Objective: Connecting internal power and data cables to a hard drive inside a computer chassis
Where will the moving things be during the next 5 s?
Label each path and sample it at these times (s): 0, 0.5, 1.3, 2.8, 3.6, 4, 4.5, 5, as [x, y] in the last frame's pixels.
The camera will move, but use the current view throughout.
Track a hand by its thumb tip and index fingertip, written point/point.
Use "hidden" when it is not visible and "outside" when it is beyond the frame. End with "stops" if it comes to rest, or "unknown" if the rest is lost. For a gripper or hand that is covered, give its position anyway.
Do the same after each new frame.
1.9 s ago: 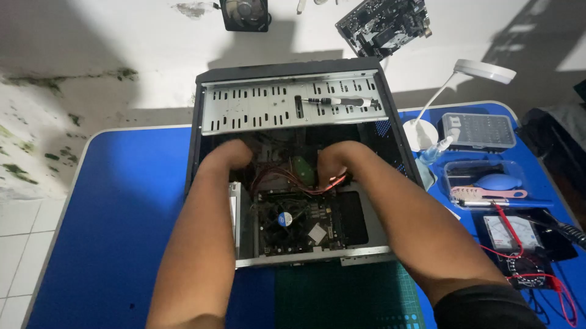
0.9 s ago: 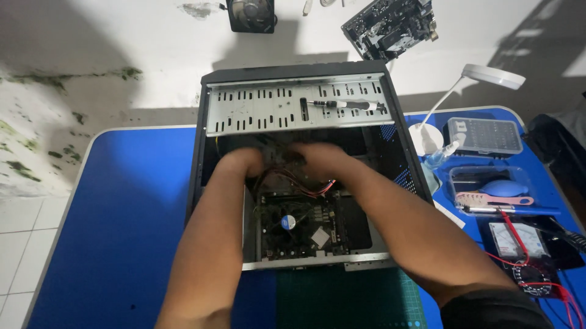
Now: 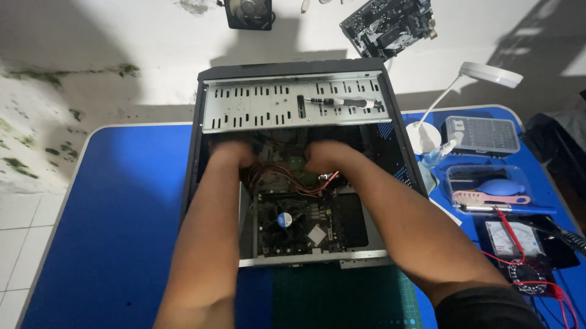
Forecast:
left hand: [250, 161]/[242, 159] [249, 161]/[242, 161] [248, 164]/[239, 160] [252, 148]/[251, 148] [231, 150]/[227, 153] [230, 150]/[227, 150] [255, 154]/[246, 153] [254, 166]/[244, 168]
right hand: [307, 169]/[311, 166] [313, 170]/[314, 168] [315, 172]/[317, 170] [297, 153]/[300, 148] [301, 163]/[299, 160] stops

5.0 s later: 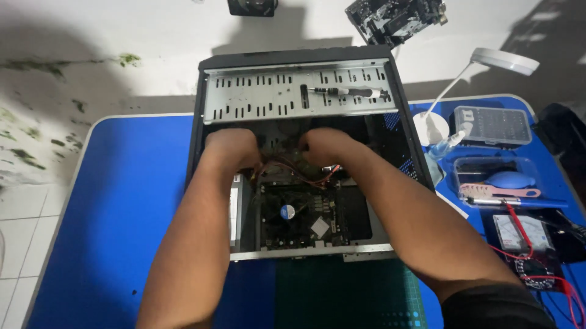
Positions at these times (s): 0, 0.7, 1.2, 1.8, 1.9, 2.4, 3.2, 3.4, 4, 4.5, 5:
left hand: [256, 157]/[246, 160] [240, 147]/[230, 147] [246, 157]/[238, 158] [250, 139]/[249, 142] [257, 135]/[257, 141] [276, 151]/[267, 148] [271, 156]/[276, 145] [271, 157]/[277, 145] [275, 145]/[265, 153] [260, 136]/[254, 143] [251, 138]/[247, 141]
right hand: [302, 155]/[302, 153] [305, 156]/[304, 153] [305, 156]/[305, 153] [306, 154]/[305, 153] [306, 153]/[306, 151] [301, 160]/[300, 158] [291, 164]/[279, 156] [290, 167]/[279, 158] [302, 163]/[298, 160] [314, 146]/[314, 148] [310, 158]/[307, 163]

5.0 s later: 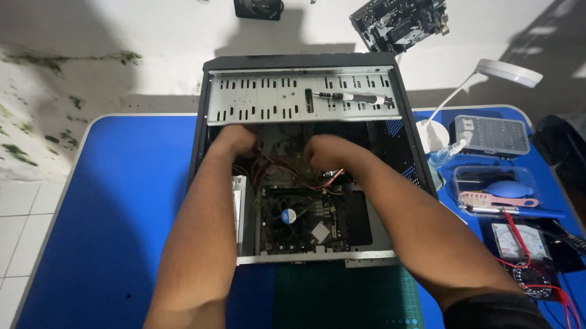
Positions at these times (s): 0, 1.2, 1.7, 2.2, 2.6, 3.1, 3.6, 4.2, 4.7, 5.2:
left hand: [252, 142]/[248, 144] [259, 147]/[250, 150] [257, 158]/[267, 169] [285, 155]/[276, 158] [284, 160]/[274, 159] [281, 166]/[278, 160] [276, 155]/[281, 141] [286, 154]/[289, 144] [277, 151]/[284, 151] [277, 146]/[285, 145]
right hand: [311, 163]/[308, 168] [317, 165]/[312, 167] [317, 162]/[311, 165] [316, 163]/[313, 164] [314, 161]/[311, 161] [301, 145]/[297, 139] [299, 162]/[298, 159] [296, 161]/[301, 158] [298, 160]/[294, 147] [299, 158]/[292, 147]

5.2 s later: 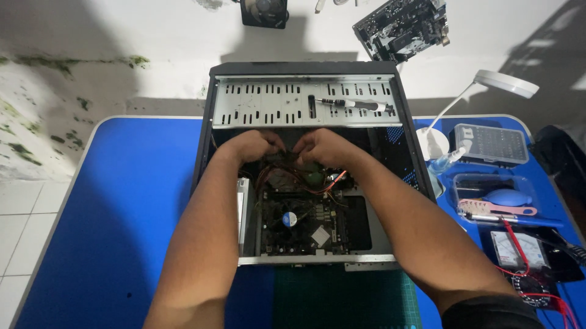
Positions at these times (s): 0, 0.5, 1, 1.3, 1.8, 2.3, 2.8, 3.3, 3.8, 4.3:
left hand: [279, 151]/[287, 150] [282, 152]/[287, 152] [285, 153]/[284, 153] [286, 157]/[284, 154] [294, 153]/[283, 156] [282, 154]/[283, 154] [282, 155]/[284, 152] [282, 155]/[284, 155] [283, 153]/[284, 153] [282, 156]/[270, 161]

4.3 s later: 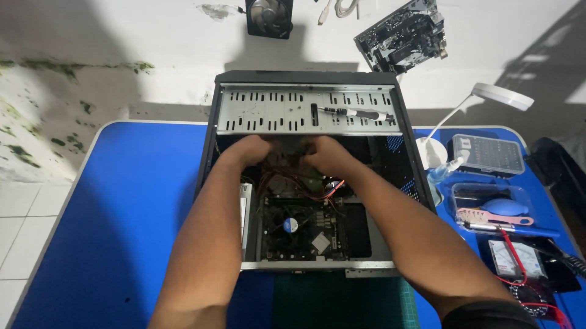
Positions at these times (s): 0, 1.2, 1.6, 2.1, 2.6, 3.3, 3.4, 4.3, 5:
left hand: [283, 163]/[271, 168] [270, 157]/[264, 162] [271, 148]/[258, 154] [267, 153]/[256, 158] [257, 152]/[247, 153] [280, 162]/[271, 165] [282, 160]/[278, 163] [278, 170]/[284, 171] [279, 169]/[280, 166]
right hand: [303, 162]/[296, 150] [312, 185]/[308, 175] [308, 163]/[304, 164] [308, 174]/[302, 165] [310, 167]/[305, 164] [309, 166]/[305, 161] [310, 167]/[305, 162] [310, 165]/[306, 160] [306, 163]/[304, 160]

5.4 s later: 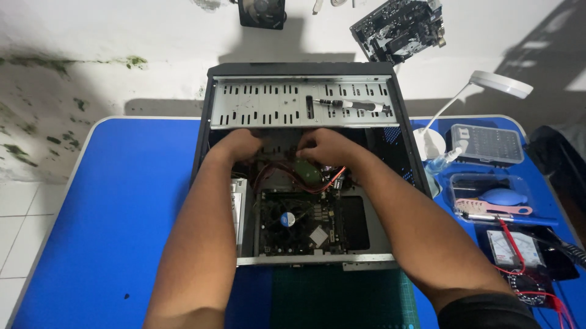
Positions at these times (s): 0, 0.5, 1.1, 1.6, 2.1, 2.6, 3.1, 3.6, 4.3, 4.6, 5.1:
bundle of multicolored power cables: [281, 166] [281, 166] [282, 166] [281, 165] [282, 166] [283, 168] [291, 175] [293, 178] [292, 177] [290, 174] [288, 170]
left hand: [262, 149]/[258, 153] [257, 151]/[247, 153] [247, 152]/[242, 159] [251, 146]/[244, 152] [249, 148]/[247, 157] [271, 155]/[257, 152] [302, 166]/[291, 160] [300, 171]/[289, 166] [296, 164]/[285, 163] [292, 158]/[281, 158] [294, 155]/[291, 163]
right hand: [298, 158]/[297, 154] [300, 159]/[294, 154] [300, 165]/[298, 160] [317, 162]/[311, 159] [323, 167]/[322, 167] [320, 172]/[318, 173] [317, 171]/[315, 172] [311, 173]/[310, 174] [318, 182]/[318, 185] [317, 177]/[320, 179] [309, 175]/[304, 173]

